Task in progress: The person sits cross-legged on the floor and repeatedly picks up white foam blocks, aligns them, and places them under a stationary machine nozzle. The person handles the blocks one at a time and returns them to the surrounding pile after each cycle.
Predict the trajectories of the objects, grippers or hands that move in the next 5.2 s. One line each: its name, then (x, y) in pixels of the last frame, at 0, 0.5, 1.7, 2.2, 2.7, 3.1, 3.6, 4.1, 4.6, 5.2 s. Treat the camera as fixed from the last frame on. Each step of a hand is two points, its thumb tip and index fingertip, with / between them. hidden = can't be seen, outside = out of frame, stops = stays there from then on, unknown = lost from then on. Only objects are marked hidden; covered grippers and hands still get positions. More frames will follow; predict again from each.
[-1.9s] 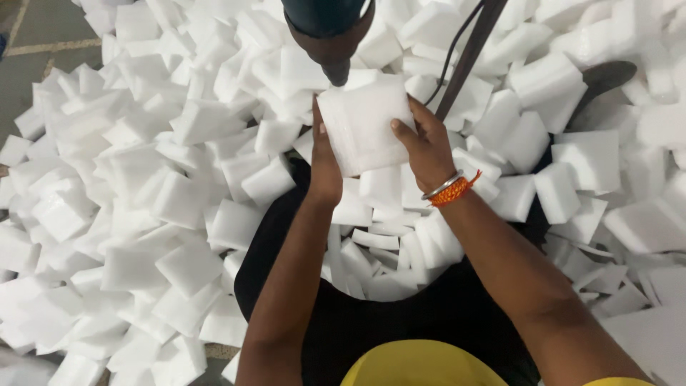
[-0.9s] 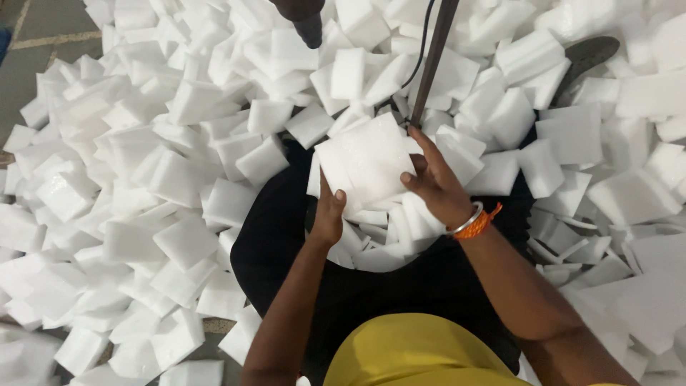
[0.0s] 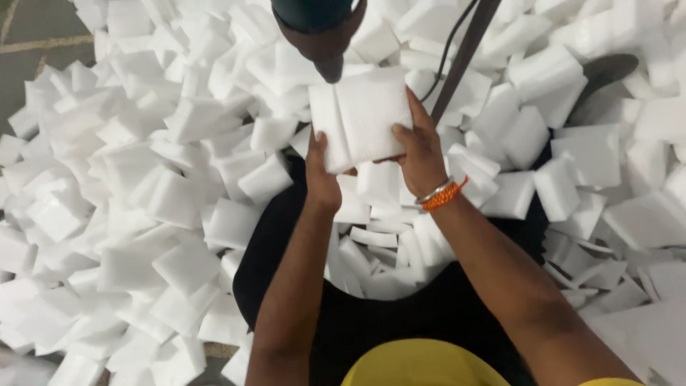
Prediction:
joined white foam blocks: (360, 118) (363, 78) (381, 173) (348, 212) hidden hidden hidden hidden hidden hidden
white foam block: hidden hidden hidden (486, 190) (486, 190) (486, 190) (486, 190) (501, 184) (458, 240) hidden
left hand: (323, 139)/(327, 118) (301, 81)/(308, 62) (373, 234)/(335, 167) (308, 224)/(320, 220) (164, 293)/(141, 288) (382, 261)/(362, 233) (378, 264)/(365, 235) (388, 283)/(383, 276) (369, 291)/(363, 274) (364, 264)/(347, 232)
right hand: (397, 128)/(403, 88) (395, 74)/(403, 27) (422, 168)/(410, 151) (435, 188)/(420, 189) (443, 218)/(434, 218) (426, 246)/(425, 251) (456, 234)/(454, 236) (494, 197)/(507, 182) (462, 234)/(472, 215) (425, 308)/(414, 270)

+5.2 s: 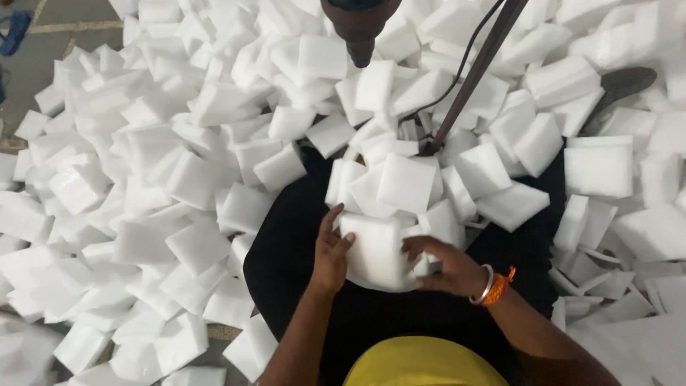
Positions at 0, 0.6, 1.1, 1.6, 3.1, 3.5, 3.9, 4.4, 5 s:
white foam block: (373, 250) (442, 218) (439, 209) (450, 231) (412, 240) (412, 233) (413, 228) (395, 162) (396, 73)
white foam block: hidden hidden (358, 179) (368, 192) (359, 237) (361, 231) (362, 225) (352, 166) (346, 92)
left hand: (357, 239)/(343, 208) (351, 187)/(334, 173) (381, 197)/(356, 182) (390, 210)/(359, 187) (347, 233)/(358, 201) (383, 251)/(354, 195) (374, 242)/(357, 190) (344, 164)/(351, 146) (320, 66)/(333, 48)
right hand: (413, 284)/(406, 250) (445, 236)/(458, 205) (442, 230)/(462, 199) (453, 252)/(479, 217) (429, 261)/(444, 212) (432, 248)/(446, 204) (433, 240)/(446, 196) (418, 154)/(411, 135) (409, 53)/(414, 24)

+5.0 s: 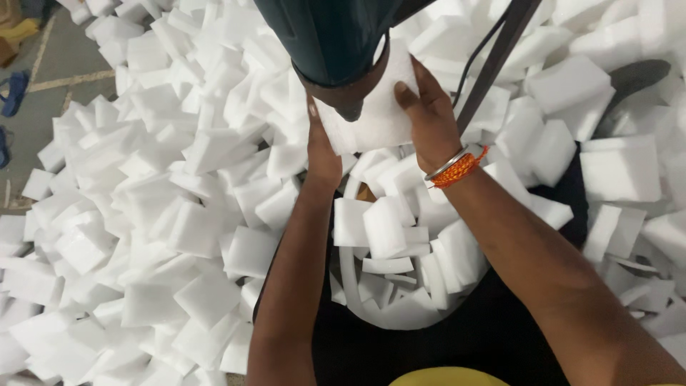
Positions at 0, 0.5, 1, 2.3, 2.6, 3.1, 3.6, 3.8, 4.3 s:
white foam block: (386, 109) (396, 168) (429, 230) (439, 239) (426, 211) (387, 114) (389, 111) (395, 133) (426, 220)
white foam block: (337, 129) (352, 182) (388, 250) (391, 249) (378, 218) (342, 129) (346, 128) (349, 148) (388, 238)
left hand: (306, 108)/(318, 85) (344, 179)/(334, 146) (415, 294)/(368, 228) (407, 268)/(371, 220) (385, 233)/(365, 193) (326, 117)/(321, 100) (329, 127)/(323, 97) (341, 152)/(330, 120) (385, 246)/(368, 213)
right hand: (398, 89)/(400, 57) (412, 163)/(416, 130) (451, 212)/(438, 198) (454, 243)/(466, 211) (443, 212)/(452, 183) (400, 91)/(408, 64) (400, 109)/(412, 81) (405, 135)/(417, 105) (440, 223)/(445, 193)

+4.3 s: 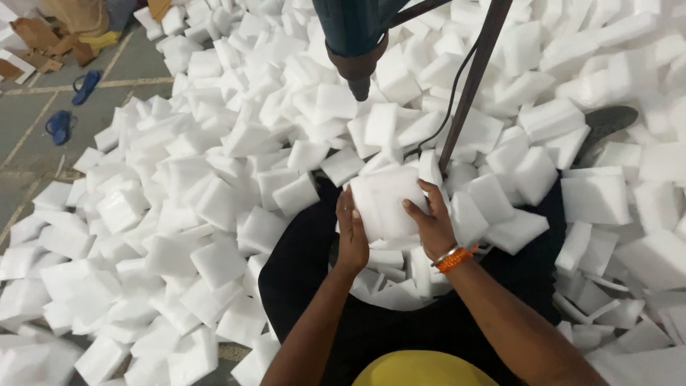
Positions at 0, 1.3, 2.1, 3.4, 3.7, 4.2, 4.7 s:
white foam block: (397, 200) (371, 150) (373, 115) (388, 179) (340, 239) hidden hidden
white foam block: (362, 209) (332, 165) (341, 115) (346, 188) (308, 236) hidden hidden
left hand: (358, 212)/(350, 188) (338, 171)/(329, 150) (325, 100)/(326, 97) (368, 209)/(341, 178) (302, 258)/(285, 252) (114, 351)/(122, 330) (313, 250)/(298, 235)
right hand: (406, 202)/(414, 182) (399, 149)/(400, 123) (385, 102)/(395, 91) (401, 223)/(405, 180) (383, 260)/(383, 213) outside outside

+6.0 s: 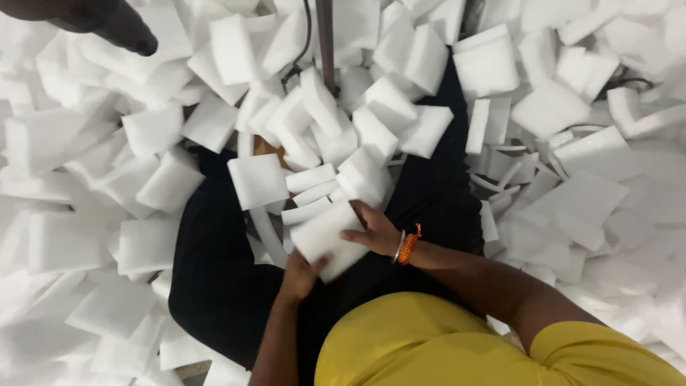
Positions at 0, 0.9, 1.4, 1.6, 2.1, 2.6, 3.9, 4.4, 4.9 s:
white foam block: (329, 238) (293, 225) (310, 224) (306, 223) (292, 229) (266, 235) (243, 178) (175, 94) (170, 78)
white foam block: (334, 139) (334, 139) (287, 120) (292, 121) (315, 189) (309, 181) (291, 144) (225, 50) (215, 41)
left hand: (327, 254)/(314, 233) (320, 234)/(257, 222) (324, 234)/(295, 207) (329, 235)/(292, 210) (283, 223)/(270, 205) (267, 259)/(239, 193) (223, 168)/(232, 145) (119, 61)/(129, 34) (99, 44)/(112, 19)
right hand: (341, 233)/(346, 202) (318, 243)/(314, 214) (278, 153)/(268, 126) (296, 149)/(286, 129) (346, 215)/(331, 174) (337, 204)/(317, 158) (302, 137)/(289, 105) (214, 10)/outside outside

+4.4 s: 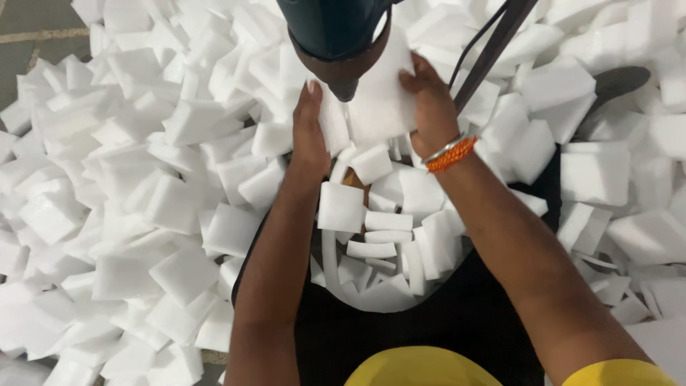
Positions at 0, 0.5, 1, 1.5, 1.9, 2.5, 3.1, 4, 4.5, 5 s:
white foam block: (334, 123) (334, 110) (334, 166) (346, 203) (345, 197) (334, 135) (318, 69) (335, 157) (364, 219) (339, 158)
white foam block: (384, 102) (381, 94) (377, 150) (387, 187) (391, 175) (377, 123) (373, 45) (380, 139) (405, 186) (378, 140)
left hand: (313, 89)/(322, 70) (305, 73)/(313, 57) (318, 151)/(323, 125) (354, 232)/(326, 170) (361, 210)/(333, 163) (328, 145)/(339, 128) (291, 53)/(303, 33) (331, 167)/(321, 134) (378, 259)/(344, 184) (337, 165)/(320, 137)
right hand: (402, 75)/(396, 52) (396, 63)/(398, 37) (390, 145)/(388, 120) (431, 154)/(400, 148) (409, 187)/(415, 150) (401, 126)/(401, 100) (389, 22)/outside (391, 149)/(402, 114) (426, 182)/(412, 188) (385, 110)/(396, 96)

